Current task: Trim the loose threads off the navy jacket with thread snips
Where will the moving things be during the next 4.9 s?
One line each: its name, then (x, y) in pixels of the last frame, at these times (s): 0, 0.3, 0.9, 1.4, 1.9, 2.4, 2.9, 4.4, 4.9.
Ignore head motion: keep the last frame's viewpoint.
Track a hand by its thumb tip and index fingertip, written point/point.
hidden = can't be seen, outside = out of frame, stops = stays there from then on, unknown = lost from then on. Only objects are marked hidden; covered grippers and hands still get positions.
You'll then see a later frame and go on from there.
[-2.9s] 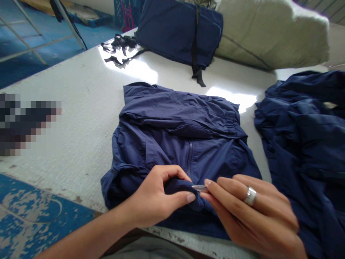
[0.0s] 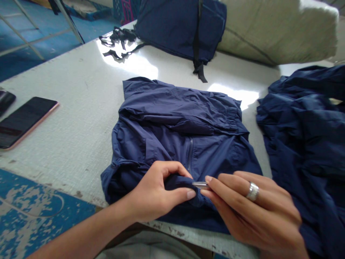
metal thread snips: (205, 186) (205, 186) (204, 186) (204, 186) (204, 187) (204, 186) (203, 186) (222, 174) (227, 183)
left hand: (198, 194)/(190, 188) (197, 194)/(190, 188) (198, 195)/(190, 189) (196, 194)/(191, 188) (197, 194)/(191, 188) (197, 194)/(190, 189) (197, 195)/(191, 189) (196, 192)/(191, 186) (181, 181)/(177, 173)

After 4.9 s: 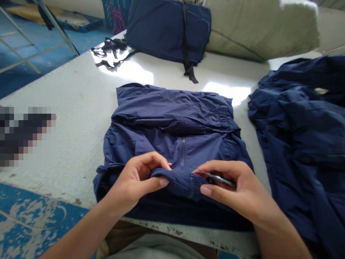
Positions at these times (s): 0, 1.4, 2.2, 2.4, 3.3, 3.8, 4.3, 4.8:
navy zippered jacket: (174, 153) (180, 157) (174, 150) stops
metal thread snips: (217, 178) (222, 175) (209, 185) (211, 186) (208, 194) (209, 197) (211, 201) (211, 204)
left hand: (173, 180)/(169, 173) (200, 200)/(198, 189) (195, 192)/(194, 187) (196, 193)/(196, 190) (182, 198)/(192, 203) (185, 205)/(192, 206) (186, 203)/(191, 205) (189, 207)/(192, 211)
right hand: (198, 186)/(196, 178) (206, 175)/(210, 160) (207, 187)/(206, 179) (209, 187)/(206, 180) (207, 190)/(203, 191) (209, 194)/(208, 195) (211, 197)/(210, 197) (210, 201)/(207, 196)

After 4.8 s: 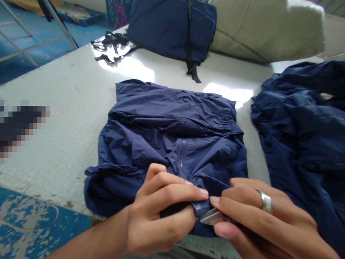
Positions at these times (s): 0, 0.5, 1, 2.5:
metal thread snips: (216, 217) (215, 219) (216, 217) (238, 198)
left hand: (191, 220)/(194, 223) (194, 221)/(195, 222) (190, 216)/(194, 223) (196, 214)/(204, 220)
right hand: (214, 212)/(212, 207) (216, 217)/(213, 212) (211, 214)/(212, 214) (216, 190)/(217, 197)

